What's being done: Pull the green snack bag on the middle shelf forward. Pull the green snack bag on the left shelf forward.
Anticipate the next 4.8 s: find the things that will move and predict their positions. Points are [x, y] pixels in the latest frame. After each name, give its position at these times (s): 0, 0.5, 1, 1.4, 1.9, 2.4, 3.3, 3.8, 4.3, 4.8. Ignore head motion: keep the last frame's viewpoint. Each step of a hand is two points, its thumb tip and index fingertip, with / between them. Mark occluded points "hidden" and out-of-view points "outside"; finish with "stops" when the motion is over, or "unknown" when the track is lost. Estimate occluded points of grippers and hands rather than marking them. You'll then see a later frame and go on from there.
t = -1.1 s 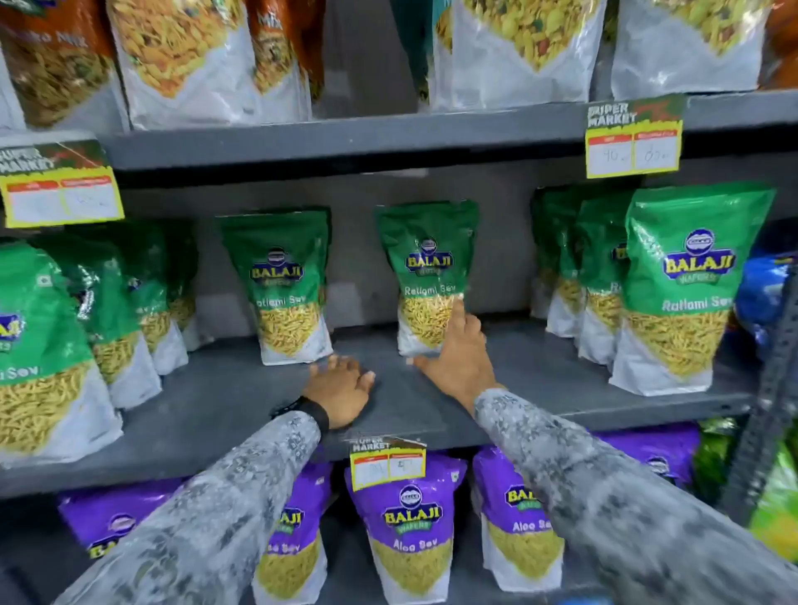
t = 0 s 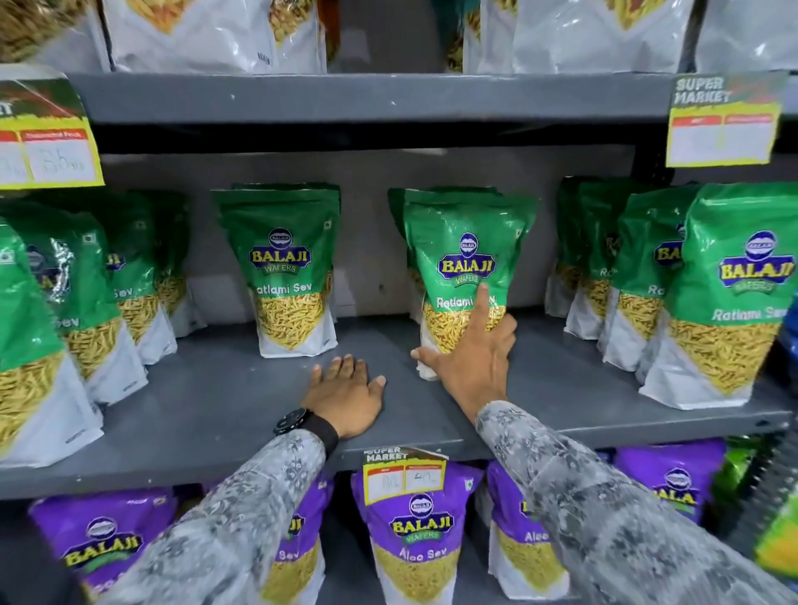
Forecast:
green Balaji Ratlami Sev bag: [466, 281] [509, 314] [502, 309] [501, 306] [504, 308] [510, 311] stops
green Balaji Ratlami Sev bag: [284, 271] [284, 271] [284, 271] [284, 271] [284, 271] [284, 271] [288, 270] [272, 318] [255, 329] [266, 321]
left hand: [379, 376]/[360, 359] [379, 379]/[361, 372] [375, 378]/[358, 370] [379, 379]/[361, 372] [378, 375]/[361, 371] [239, 385]/[235, 382] [229, 386]/[227, 367] [222, 389]/[224, 378] stops
right hand: [413, 353]/[488, 284] [440, 406]/[538, 324] [448, 407]/[552, 331] [452, 401]/[539, 332] [453, 390]/[547, 327] [296, 392]/[312, 335] [245, 338]/[315, 284] [198, 418]/[310, 330] [172, 437]/[303, 346] [201, 416]/[303, 341]

